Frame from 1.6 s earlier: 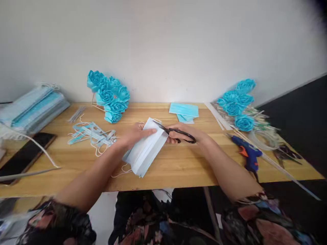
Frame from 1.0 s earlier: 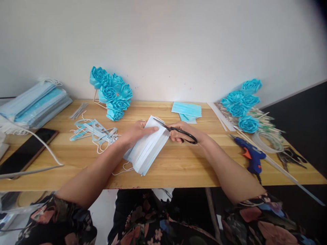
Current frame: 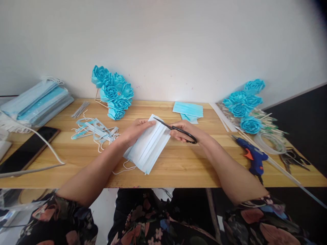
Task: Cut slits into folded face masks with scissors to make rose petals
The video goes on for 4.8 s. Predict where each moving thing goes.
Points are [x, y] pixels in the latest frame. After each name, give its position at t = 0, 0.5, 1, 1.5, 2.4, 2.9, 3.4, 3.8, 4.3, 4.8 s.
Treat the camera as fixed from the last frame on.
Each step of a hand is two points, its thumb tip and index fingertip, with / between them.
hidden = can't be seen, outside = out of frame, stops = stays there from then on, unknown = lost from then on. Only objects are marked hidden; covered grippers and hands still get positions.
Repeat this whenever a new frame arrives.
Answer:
black-handled scissors: [176, 129] [175, 131] [174, 131] [183, 122] [184, 121] [178, 126] [183, 127] [178, 126] [202, 121] [175, 123]
pale blue pleated face mask: [149, 145] [149, 147] [149, 147] [156, 134] [144, 97] [158, 108] [155, 120] [140, 114] [136, 110] [158, 125]
left hand: [159, 123]/[156, 130] [159, 126]/[156, 134] [160, 126]/[156, 134] [161, 128]/[157, 132] [121, 96]/[130, 98] [136, 104]/[146, 109] [147, 109]/[163, 122] [141, 108]/[143, 105] [142, 107]/[138, 105] [159, 123]/[155, 119]
right hand: [166, 134]/[173, 137] [166, 136]/[161, 137] [164, 136]/[162, 137] [173, 122]/[180, 128] [180, 111]/[167, 121] [174, 123]/[160, 126] [187, 129]/[163, 130] [172, 123]/[160, 125] [198, 125]/[180, 119] [162, 127]/[169, 116]

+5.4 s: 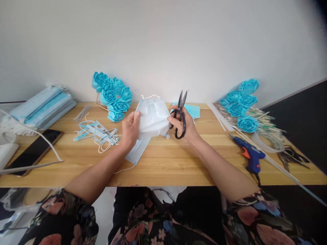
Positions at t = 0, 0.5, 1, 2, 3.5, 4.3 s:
black-handled scissors: [179, 114] [186, 112] [173, 122] [187, 112] [183, 114] [169, 124]
pale blue pleated face mask: [153, 117] [159, 126] [149, 114] [166, 132] [165, 136] [142, 117]
left hand: [141, 111]/[140, 122] [149, 117]/[147, 126] [139, 110]/[143, 109] [163, 137]/[156, 139] [167, 146]/[164, 142] [151, 118]/[152, 114]
right hand: [167, 117]/[170, 109] [173, 113]/[175, 104] [161, 127]/[160, 114] [174, 115]/[174, 104] [170, 120]/[170, 107] [159, 127]/[159, 117]

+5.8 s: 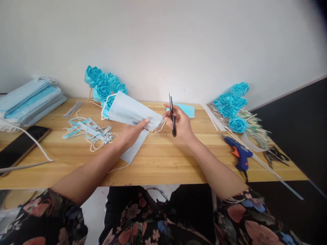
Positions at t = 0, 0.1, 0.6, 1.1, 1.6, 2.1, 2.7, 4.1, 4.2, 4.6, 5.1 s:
black-handled scissors: [173, 116] [172, 117] [168, 124] [168, 127] stops
pale blue pleated face mask: [134, 112] [132, 111] [122, 104] [125, 106] [130, 108] [130, 108] [130, 109] [130, 108] [131, 108] [137, 113] [136, 112]
right hand: [163, 118]/[163, 106] [161, 118]/[163, 107] [159, 127]/[155, 125] [158, 125]/[154, 128] [157, 127]/[160, 132] [157, 126]/[156, 129] [157, 126]/[157, 130] [158, 129]/[158, 111] [158, 128]/[158, 111] [157, 127]/[156, 111] [156, 126]/[154, 113]

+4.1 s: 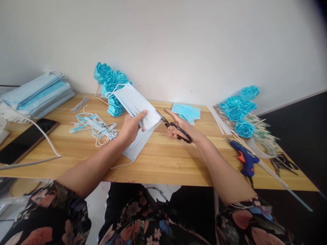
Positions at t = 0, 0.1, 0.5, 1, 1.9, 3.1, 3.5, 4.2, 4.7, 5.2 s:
pale blue pleated face mask: [137, 106] [138, 106] [144, 111] [143, 110] [143, 110] [143, 111] [145, 112] [148, 115] stops
left hand: [149, 111]/[145, 114] [150, 111]/[145, 115] [155, 115]/[151, 117] [155, 115]/[151, 117] [155, 115]/[151, 117] [153, 113]/[149, 111] [154, 114]/[150, 114] [155, 118]/[152, 119] stops

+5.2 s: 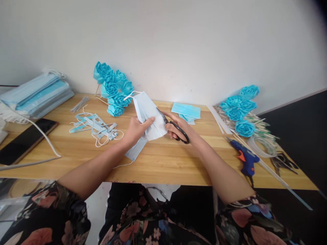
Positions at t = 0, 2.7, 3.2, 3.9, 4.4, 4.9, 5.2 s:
black-handled scissors: [172, 125] [169, 126] [165, 130] [164, 133] stops
pale blue pleated face mask: [149, 116] hidden hidden [131, 112] stops
right hand: [163, 124]/[160, 112] [163, 129]/[157, 115] [158, 134]/[155, 120] [158, 138]/[156, 132] stops

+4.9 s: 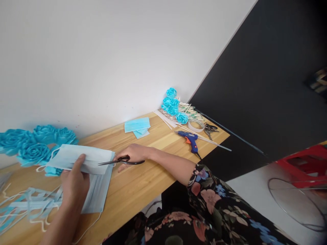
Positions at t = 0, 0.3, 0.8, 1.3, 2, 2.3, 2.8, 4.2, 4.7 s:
left hand: [87, 167]/[84, 156] [88, 168]/[83, 156] [88, 166]/[83, 156] [88, 168]/[84, 155] [87, 167]/[84, 156] [87, 167]/[83, 155] [88, 168]/[84, 155] [83, 155]/[83, 149] [83, 154]/[81, 150]

